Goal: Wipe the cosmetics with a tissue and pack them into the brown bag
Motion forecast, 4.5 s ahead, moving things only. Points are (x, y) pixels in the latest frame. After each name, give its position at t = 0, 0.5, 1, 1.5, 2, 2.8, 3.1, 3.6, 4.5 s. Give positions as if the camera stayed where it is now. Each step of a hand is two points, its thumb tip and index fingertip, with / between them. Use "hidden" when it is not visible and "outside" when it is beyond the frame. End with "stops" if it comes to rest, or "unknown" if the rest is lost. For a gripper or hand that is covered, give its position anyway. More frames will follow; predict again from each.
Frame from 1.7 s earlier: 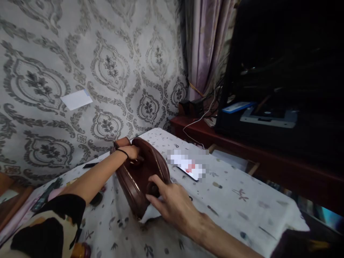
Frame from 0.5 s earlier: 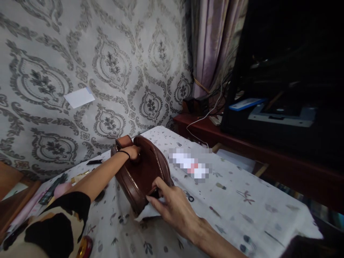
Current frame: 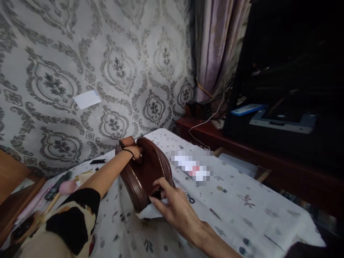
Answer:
white tissue: (150, 212) (152, 237) outside (96, 250) (87, 242) (71, 248) (67, 245) (74, 202) (93, 232)
left hand: (144, 159)/(142, 155) (137, 188)/(139, 178) (120, 254)/(126, 224) (93, 244)/(91, 257) (80, 248)/(84, 254) (69, 239)/(74, 239) (63, 229)/(66, 235) (76, 204)/(73, 199) (93, 216)/(90, 212)
right hand: (154, 198)/(151, 186) (150, 205)/(146, 199) (119, 224)/(122, 216) (94, 249)/(97, 241) (86, 234)/(85, 226) (82, 234)/(83, 236) (82, 236)/(83, 235) (87, 235)/(83, 236) (100, 209)/(93, 212)

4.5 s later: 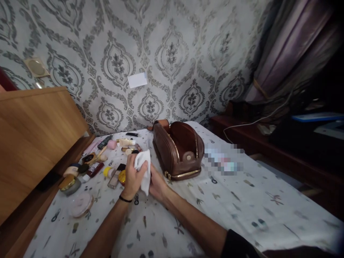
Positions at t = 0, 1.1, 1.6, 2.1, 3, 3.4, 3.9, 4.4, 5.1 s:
white tissue: (144, 168) (146, 173) (144, 169) (135, 165) (142, 168) (140, 167) (143, 169) (138, 162) (142, 170)
frosted jar with gold lid: hidden (146, 164) (141, 164) (136, 174) (144, 165) (148, 167) (147, 164) (146, 168) (149, 164)
left hand: (144, 160)/(142, 158) (147, 168)/(144, 155) (142, 164)/(141, 158) (132, 158)/(134, 160) (145, 168)/(141, 158) (144, 166)/(144, 157) (147, 172)/(142, 155) (139, 162)/(142, 158) (148, 173)/(141, 157)
right hand: (146, 159)/(139, 160) (153, 158)/(140, 163) (143, 169)/(142, 160) (143, 166)/(141, 162) (147, 159)/(140, 163) (151, 160)/(147, 163) (149, 159)/(142, 164) (149, 160)/(145, 161) (151, 158)/(143, 161)

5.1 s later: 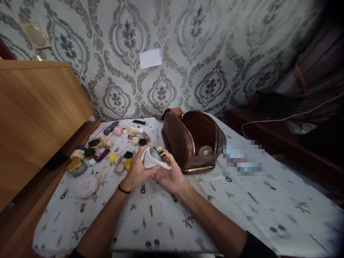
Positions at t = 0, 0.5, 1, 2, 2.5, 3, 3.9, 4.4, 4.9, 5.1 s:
white tissue: (152, 161) (149, 159) (145, 154) (152, 163) (146, 154) (148, 158) (145, 155) (150, 162) (152, 162) (153, 158)
frosted jar with gold lid: (157, 155) (155, 154) (155, 156) (154, 155) (153, 157) (156, 154) (156, 162) (161, 163) (159, 164) (163, 162)
left hand: (158, 165)/(151, 147) (154, 161)/(150, 149) (153, 155)/(152, 151) (157, 164)/(150, 148) (149, 154)/(149, 150) (155, 162)/(151, 146) (143, 158)/(151, 145) (159, 166)/(159, 152) (161, 168)/(161, 157) (164, 163)/(162, 151)
right hand: (162, 150)/(153, 151) (160, 150)/(154, 153) (161, 150)/(154, 151) (159, 150)/(153, 152) (157, 153)/(153, 153) (162, 148)/(156, 151) (163, 149)/(154, 152) (167, 148)/(157, 153) (165, 150)/(155, 159) (170, 148)/(161, 157)

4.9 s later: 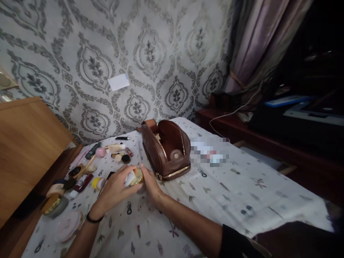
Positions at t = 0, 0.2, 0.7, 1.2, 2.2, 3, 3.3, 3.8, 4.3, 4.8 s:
white tissue: (130, 178) (129, 174) (133, 161) (144, 127) hidden hidden (165, 127) (127, 158) hidden hidden
frosted jar with gold lid: (138, 178) (140, 176) (146, 166) (157, 132) (164, 140) stops
left hand: (138, 182)/(138, 170) (139, 176)/(138, 165) (146, 164)/(143, 152) (158, 127)/(153, 123) (163, 144)/(164, 138) (163, 147)/(166, 138) (169, 128)/(168, 124) (128, 155)/(131, 155) (100, 164)/(98, 176) (91, 169)/(94, 167)
right hand: (140, 163)/(134, 174) (144, 161)/(139, 170) (158, 157)/(159, 143) (160, 159)/(159, 149) (158, 165)/(160, 149) (157, 165)/(160, 149) (158, 164)/(161, 149) (146, 179)/(142, 166) (134, 194)/(132, 191) (122, 187)/(122, 184)

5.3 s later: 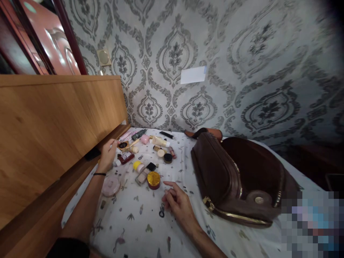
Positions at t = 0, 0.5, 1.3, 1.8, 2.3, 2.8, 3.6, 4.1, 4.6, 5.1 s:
white tissue: hidden hidden hidden hidden (167, 183) (169, 186) (167, 183) (165, 181) (175, 195) (172, 192)
round pale pink compact: (111, 186) (113, 187) (176, 186) (171, 190) (181, 188) (178, 193) (173, 193) (180, 188) (186, 187) (183, 184)
left hand: (116, 141)/(120, 143) (121, 190)/(123, 178) (183, 180)/(180, 182) (166, 165)/(168, 166) (181, 186)/(181, 170) (177, 180)/(177, 179) (170, 169)/(169, 178) (175, 174)/(173, 169) (182, 192)/(186, 173) (181, 189)/(184, 172)
right hand: (164, 189)/(161, 183) (163, 190)/(160, 184) (186, 185)/(168, 182) (177, 190)/(170, 183) (188, 183)/(177, 180) (186, 189)/(175, 185) (176, 204)/(170, 182) (192, 190)/(179, 180) (193, 184)/(180, 175) (193, 181)/(184, 182)

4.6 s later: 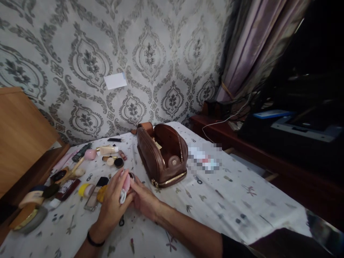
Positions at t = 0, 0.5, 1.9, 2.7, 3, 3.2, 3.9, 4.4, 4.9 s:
white tissue: (123, 196) (118, 195) (121, 192) (123, 195) (122, 195) (123, 191) (121, 189) (120, 197) (113, 191)
round pale pink compact: (128, 183) (124, 182) (124, 180) (126, 180) (127, 179) (131, 174) (125, 181) (121, 189) (121, 195)
left hand: (130, 189)/(128, 170) (125, 188)/(126, 171) (125, 187)/(117, 167) (129, 187)/(121, 170) (131, 188)/(122, 170) (128, 185)/(117, 168) (125, 188)/(126, 170) (119, 185)/(120, 178) (108, 177)/(112, 174)
right hand: (130, 178)/(123, 175) (131, 175)/(128, 179) (125, 184)/(123, 187) (128, 183)/(128, 174) (129, 180)/(131, 169) (134, 175)/(136, 173) (131, 182)/(127, 180) (126, 190)/(123, 193) (127, 191)/(122, 189)

